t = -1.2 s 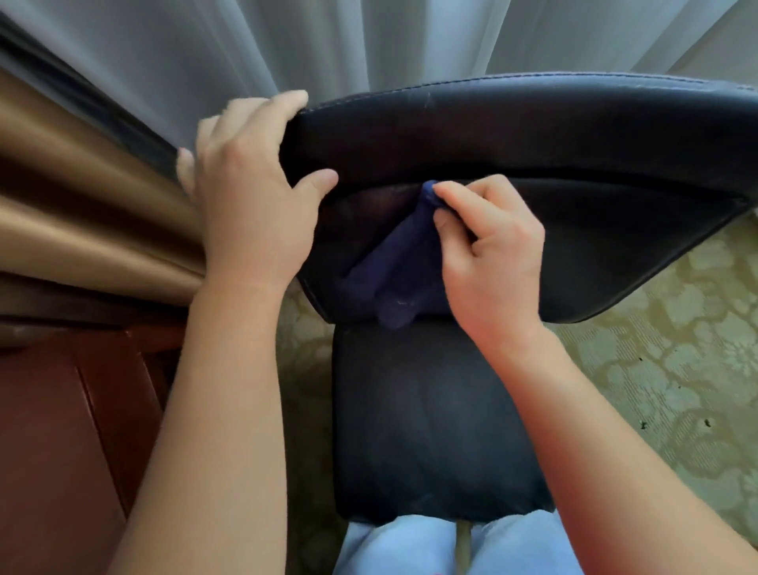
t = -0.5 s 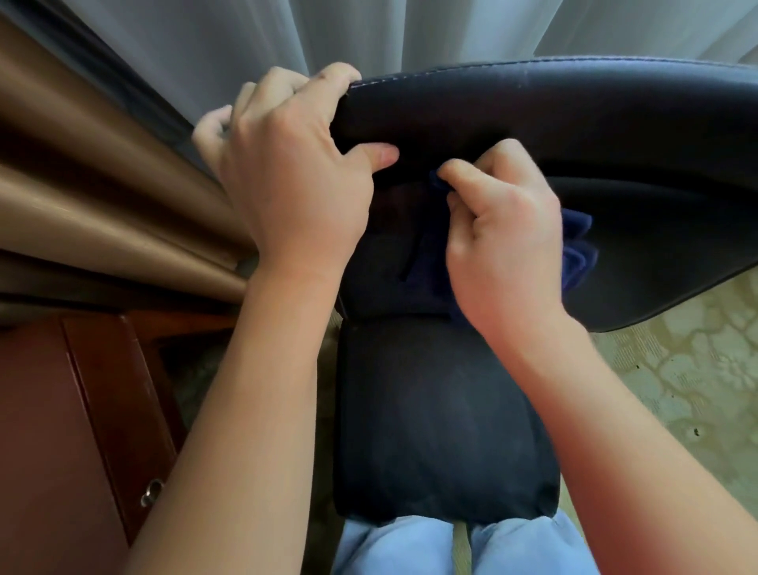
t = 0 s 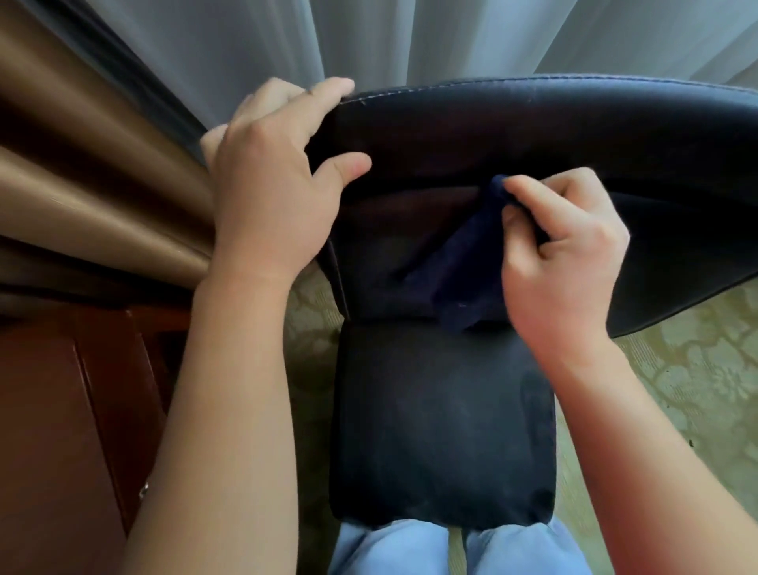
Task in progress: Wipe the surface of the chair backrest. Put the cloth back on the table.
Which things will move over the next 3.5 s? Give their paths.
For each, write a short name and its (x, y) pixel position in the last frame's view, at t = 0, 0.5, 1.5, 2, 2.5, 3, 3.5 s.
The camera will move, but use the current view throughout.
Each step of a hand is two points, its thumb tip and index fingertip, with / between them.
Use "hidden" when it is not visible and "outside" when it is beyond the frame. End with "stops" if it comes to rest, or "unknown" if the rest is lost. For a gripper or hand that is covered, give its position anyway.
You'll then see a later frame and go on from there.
dark blue cloth: (471, 263) (420, 252) (535, 314) outside outside outside outside
left hand: (366, 151)/(346, 76) (354, 140)/(336, 81) (446, 247)/(434, 145) outside outside outside outside
right hand: (521, 203)/(507, 182) (451, 192)/(434, 178) (581, 263)/(573, 233) unknown

